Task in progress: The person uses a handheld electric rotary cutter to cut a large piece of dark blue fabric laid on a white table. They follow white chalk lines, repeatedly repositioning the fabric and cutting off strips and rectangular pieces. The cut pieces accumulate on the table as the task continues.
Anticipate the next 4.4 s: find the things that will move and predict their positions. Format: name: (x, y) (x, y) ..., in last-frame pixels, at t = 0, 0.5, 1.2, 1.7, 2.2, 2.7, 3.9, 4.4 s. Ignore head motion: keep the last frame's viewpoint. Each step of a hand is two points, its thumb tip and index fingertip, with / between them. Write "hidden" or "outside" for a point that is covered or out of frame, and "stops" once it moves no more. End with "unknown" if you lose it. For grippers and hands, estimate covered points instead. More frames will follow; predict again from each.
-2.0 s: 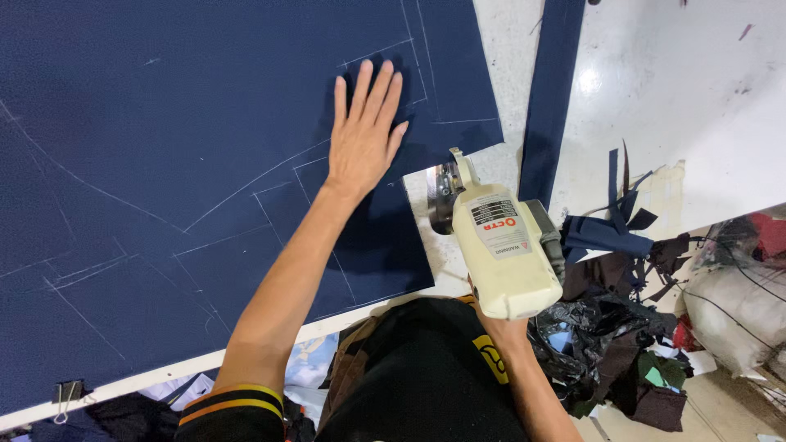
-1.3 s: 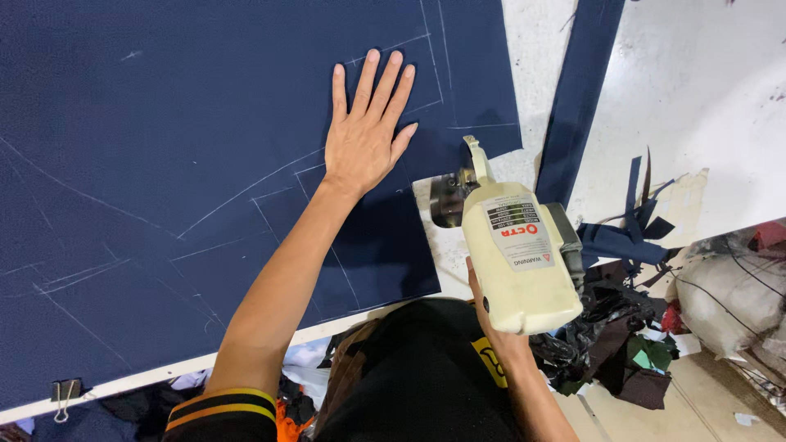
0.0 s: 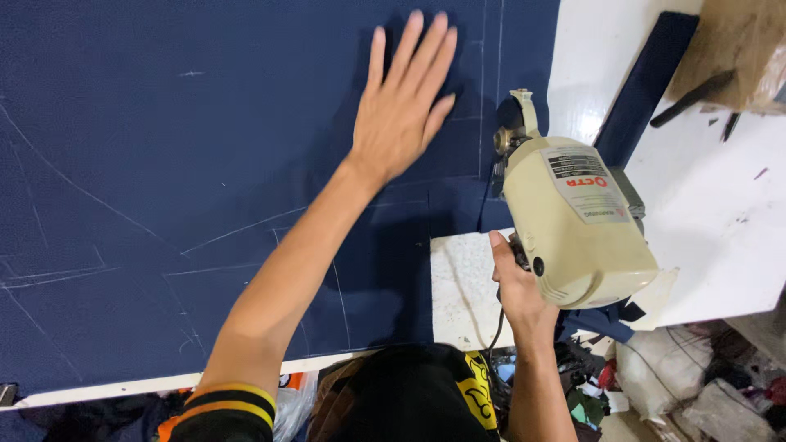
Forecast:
cream electric rotary cutter: (571, 219) (603, 163) (634, 49) outside outside outside (539, 354) (664, 362)
long narrow navy fabric strip: (645, 88) (645, 88) (645, 88) (645, 88) (645, 88) (645, 88) (645, 88) (555, 187)
left hand: (450, 102)/(449, 37) outside outside outside outside (517, 152)/(531, 85) (505, 204)/(504, 167) (492, 257)/(504, 243)
right hand: (494, 238)/(500, 264) (510, 194)/(517, 214) (524, 110)/(539, 121) (535, 38)/(556, 43) outside outside (510, 375)/(516, 363) (616, 379)/(617, 381)

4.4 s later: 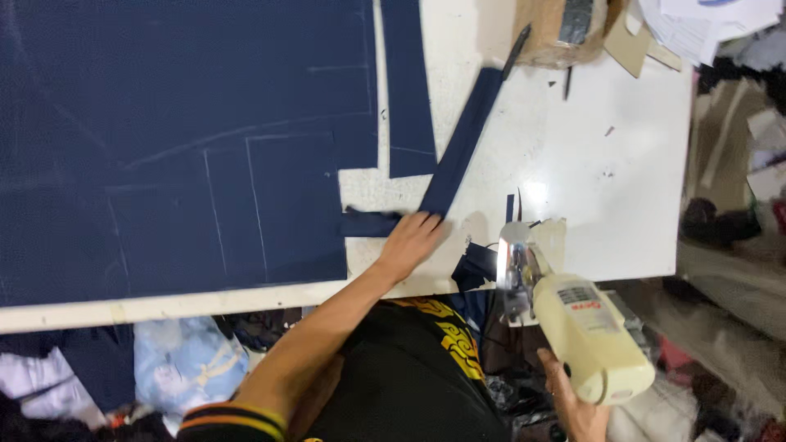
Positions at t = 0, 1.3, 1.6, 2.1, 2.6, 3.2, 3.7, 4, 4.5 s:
cream electric rotary cutter: (587, 334) (581, 201) (587, 203) (556, 221) (555, 207) (538, 192) (504, 181) (476, 175) (594, 218)
wide tapered navy fabric strip: (408, 86) (408, 86) (425, 97) (413, 140) (420, 128) (426, 118) (422, 97) (422, 97) (421, 115)
left hand: (428, 244)/(438, 230) (395, 237)/(394, 219) (423, 162)/(422, 139) (407, 229)/(405, 212) (422, 236)/(410, 211) (426, 234)/(414, 207) (426, 232)/(415, 206) (428, 244)/(416, 222) (417, 200)/(416, 171)
right hand: (545, 356)/(549, 361) (562, 246)/(567, 236) (561, 242)/(566, 229) (564, 245)/(557, 227) (564, 240)/(555, 216) (552, 225)/(542, 208) (516, 213)/(506, 188) (498, 211)/(487, 188) (585, 250)/(583, 231)

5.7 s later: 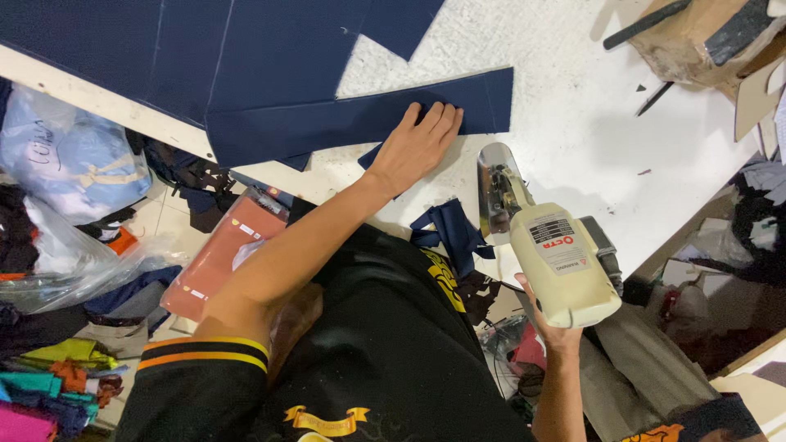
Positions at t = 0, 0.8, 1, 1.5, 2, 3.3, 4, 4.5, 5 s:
cream electric rotary cutter: (561, 262) (564, 228) (564, 227) (574, 180) (574, 153) (628, 94) (635, 113) stops
wide tapered navy fabric strip: (356, 120) (352, 130) (351, 133) (350, 133) (348, 131) (328, 121) (342, 134) (340, 95) hidden
left hand: (434, 141)/(458, 108) (436, 141)/(462, 117) (435, 142)/(461, 119) (437, 141)/(463, 117) (440, 140)/(468, 118) (289, 147)/(250, 134) (305, 154)/(279, 140) (299, 116)/(299, 90) (222, 86)/(232, 80)
right hand: (526, 278)/(533, 267) (529, 263)/(532, 247) (529, 267)/(528, 246) (516, 221)/(524, 207) (514, 201)/(528, 184) (593, 138)/(628, 121) (390, 174)/(410, 151) (353, 57)/(348, 37) unknown

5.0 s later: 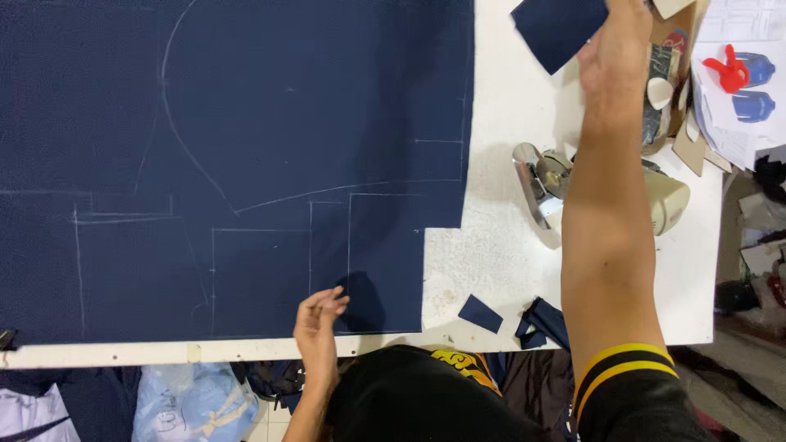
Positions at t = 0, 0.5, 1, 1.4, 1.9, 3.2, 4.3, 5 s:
cream electric rotary cutter: (645, 199) (645, 199) (628, 189) (599, 180) (579, 172) (547, 160) (495, 146) (465, 142)
large chalk-marked navy fabric: (233, 160) (233, 160) (291, 220) (324, 224) (337, 230) stops
left hand: (331, 297)/(334, 289) (423, 264)/(412, 241) (444, 221)/(443, 199) (440, 218)/(438, 203) (453, 236)/(456, 216) (466, 234)/(471, 213) (379, 229)/(333, 220) (393, 226)/(347, 215)

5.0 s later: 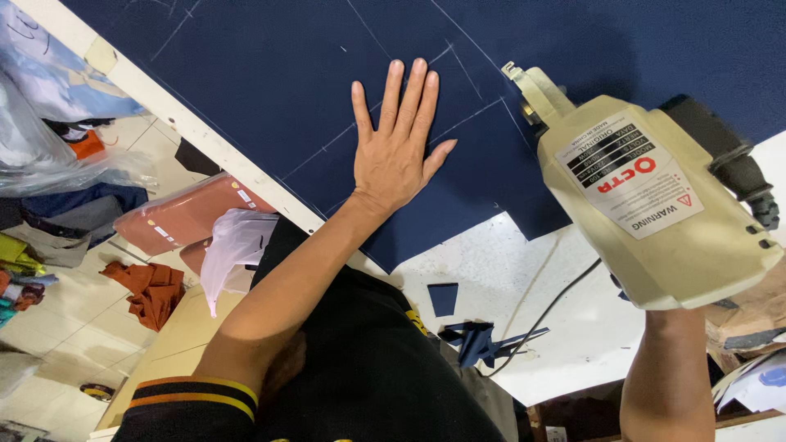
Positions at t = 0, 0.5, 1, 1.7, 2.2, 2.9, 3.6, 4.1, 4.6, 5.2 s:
cream electric rotary cutter: (651, 199) (644, 169) (636, 140) (622, 95) (602, 52) (509, 75) (657, 320) (684, 330) (727, 354) (727, 354)
black-handled awl tool: (702, 299) (702, 299) (702, 299) (702, 299) (702, 299) (702, 299) (702, 299) (702, 299) (702, 299) (648, 271)
left hand: (456, 140)/(432, 75) (462, 151)/(440, 86) (399, 71)/outside (411, 78)/(359, 6) (416, 82)/(369, 9) (354, 62)/outside (324, 78)/(284, 18) (383, 97)/(371, 33) (379, 103)/(370, 42) (372, 113)/(359, 58)
right hand: (629, 198)/(654, 163) (626, 173)/(653, 131) (627, 144)/(656, 94) (619, 107)/(652, 47) (604, 97)/(637, 31) (506, 156)/(546, 79) (562, 275)/(598, 274) (534, 234)/(544, 227) (573, 262)/(583, 248) (595, 231)/(609, 234)

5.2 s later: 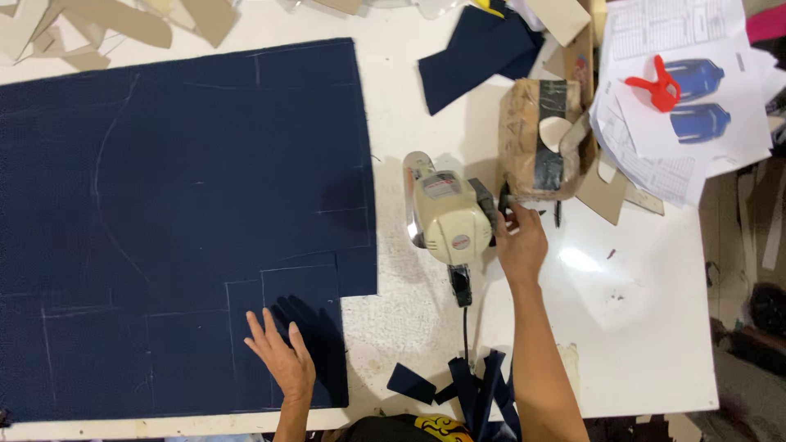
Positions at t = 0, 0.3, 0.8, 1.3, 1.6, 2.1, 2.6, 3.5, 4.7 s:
black-handled awl tool: (505, 203) (531, 252) (473, 318) (330, 212) (332, 214) (341, 212) (355, 222) (369, 221) (369, 214)
left hand: (293, 324)/(264, 310) (298, 325)/(271, 310) (319, 266)/(293, 246) (352, 235)/(346, 204) (355, 238)/(349, 207) (366, 238)/(361, 210) (384, 249)/(380, 219) (393, 256)/(386, 221) (387, 245)/(376, 206)
right hand: (498, 216)/(510, 206) (530, 262)/(539, 254) (497, 315)/(489, 299) (364, 226)/(364, 207) (370, 232)/(369, 212) (382, 227)/(378, 213) (401, 234)/(402, 220) (416, 242)/(418, 231) (406, 222)/(414, 219)

